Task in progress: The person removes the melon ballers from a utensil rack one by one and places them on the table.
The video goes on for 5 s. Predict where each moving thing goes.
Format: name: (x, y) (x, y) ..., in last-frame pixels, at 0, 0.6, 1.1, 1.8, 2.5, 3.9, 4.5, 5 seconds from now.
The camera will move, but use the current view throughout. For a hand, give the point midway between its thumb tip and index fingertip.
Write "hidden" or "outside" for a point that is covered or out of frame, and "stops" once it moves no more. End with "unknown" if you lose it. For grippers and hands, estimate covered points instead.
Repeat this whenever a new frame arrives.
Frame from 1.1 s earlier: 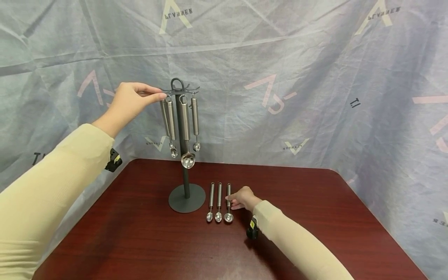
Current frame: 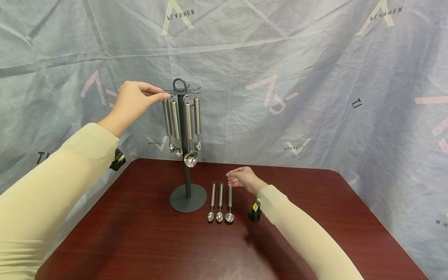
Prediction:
steel melon baller with round bowl: (197, 124) (197, 124) (197, 124) (198, 123) (200, 122) (215, 129) (227, 145) (233, 155)
right hand: (230, 175) (227, 150) (216, 133) (201, 119) (200, 120) (216, 125) (228, 141) (235, 150)

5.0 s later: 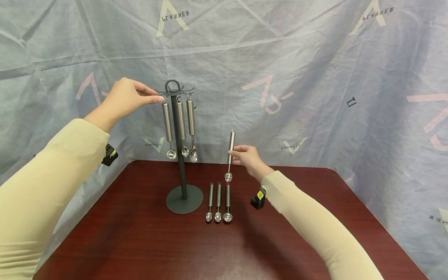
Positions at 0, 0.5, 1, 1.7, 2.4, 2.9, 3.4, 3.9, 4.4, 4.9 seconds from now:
steel melon baller with round bowl: (230, 156) (234, 165) (237, 174) (239, 188) (237, 199) (236, 202) stops
right hand: (232, 151) (236, 159) (238, 168) (241, 182) (239, 193) (238, 196) (239, 195) (244, 182) (238, 167) (230, 148)

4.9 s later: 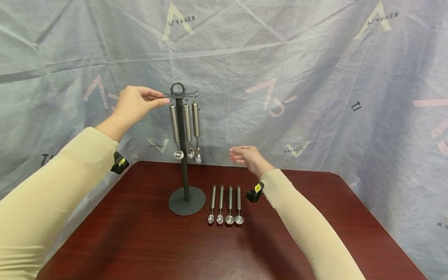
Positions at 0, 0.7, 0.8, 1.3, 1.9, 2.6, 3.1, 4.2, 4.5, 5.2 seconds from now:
large steel scoop: (196, 130) (196, 130) (196, 130) (196, 130) (196, 131) (201, 128) (208, 131) (225, 149) (234, 154) (246, 165)
right hand: (233, 150) (216, 135) (213, 133) (202, 129) (198, 127) (203, 123) (211, 126) (227, 144) (236, 148) (249, 159)

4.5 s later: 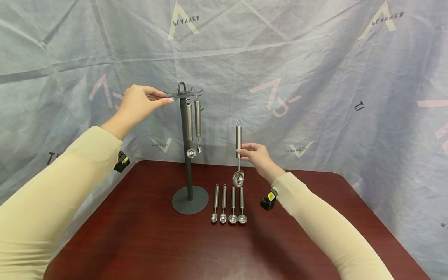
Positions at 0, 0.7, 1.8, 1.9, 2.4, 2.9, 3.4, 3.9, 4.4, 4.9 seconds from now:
large steel scoop: (239, 154) (251, 165) (255, 190) (254, 192) (255, 198) (253, 200) stops
right hand: (241, 148) (253, 159) (257, 182) (257, 184) (257, 191) stops

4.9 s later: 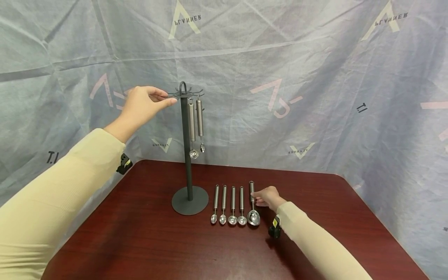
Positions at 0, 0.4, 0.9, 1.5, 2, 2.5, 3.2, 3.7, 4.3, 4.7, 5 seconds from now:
steel melon baller with small oval bowl: (200, 125) (200, 125) (200, 125) (200, 125) (200, 125) (200, 125) (200, 125) (205, 125) (212, 129) (218, 134) (222, 138)
right hand: (256, 194) (259, 189) (254, 175) (244, 157) (229, 144) (217, 129) (203, 120) (207, 119) (214, 124) (221, 129) (224, 133)

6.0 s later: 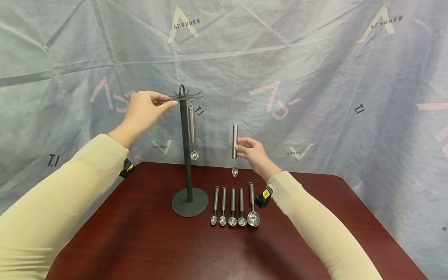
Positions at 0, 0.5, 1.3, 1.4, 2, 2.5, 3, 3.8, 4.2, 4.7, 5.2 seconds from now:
steel melon baller with small oval bowl: (234, 149) (245, 159) (257, 172) (259, 175) (263, 188) (264, 198) (264, 205) stops
right hand: (237, 143) (248, 153) (260, 166) (262, 168) (265, 181) (267, 192) (266, 201) stops

